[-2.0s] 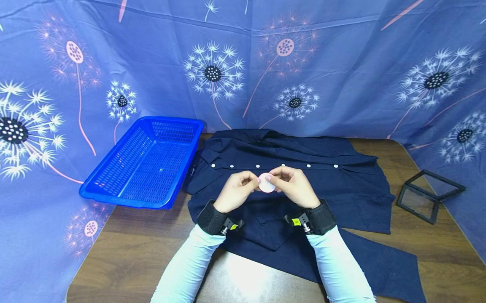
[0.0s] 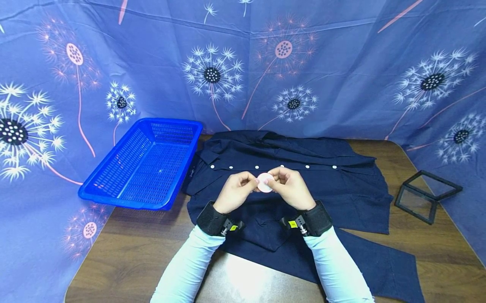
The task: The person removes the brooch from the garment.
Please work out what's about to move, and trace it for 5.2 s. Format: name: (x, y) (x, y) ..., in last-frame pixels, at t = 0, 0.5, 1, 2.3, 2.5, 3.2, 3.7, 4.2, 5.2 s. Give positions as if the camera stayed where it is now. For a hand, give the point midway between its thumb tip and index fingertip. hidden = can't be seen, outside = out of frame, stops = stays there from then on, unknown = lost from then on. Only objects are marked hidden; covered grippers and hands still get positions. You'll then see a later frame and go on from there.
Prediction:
round red brooch with pale pink back: (265, 183) (265, 183) (265, 183) (262, 180) (260, 179) (258, 178) (257, 181) (264, 177) (314, 171)
left hand: (263, 185) (263, 185) (263, 185) (259, 182) (258, 180) (256, 180) (256, 182) (253, 179) (231, 194)
right hand: (270, 180) (270, 180) (270, 180) (274, 176) (275, 178) (271, 183) (270, 188) (278, 183) (328, 178)

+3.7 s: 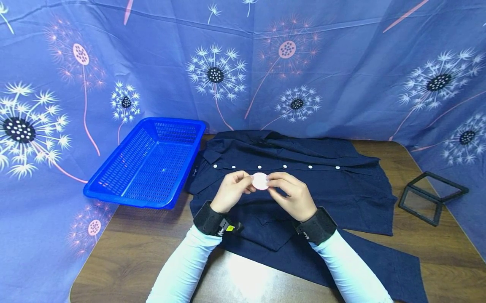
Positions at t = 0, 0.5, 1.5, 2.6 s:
round red brooch with pale pink back: (260, 181) (267, 177) (317, 172) (384, 172)
left hand: (258, 181) (255, 179) (233, 194) (235, 209)
right hand: (272, 188) (280, 183) (331, 179) (400, 175)

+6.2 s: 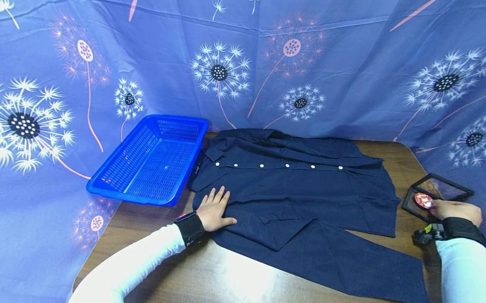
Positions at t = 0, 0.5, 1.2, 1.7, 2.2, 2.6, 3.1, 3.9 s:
black hinged display case with clear panes: (434, 196) (434, 196) (435, 197) (432, 197) (430, 199) (429, 201) (426, 203) hidden

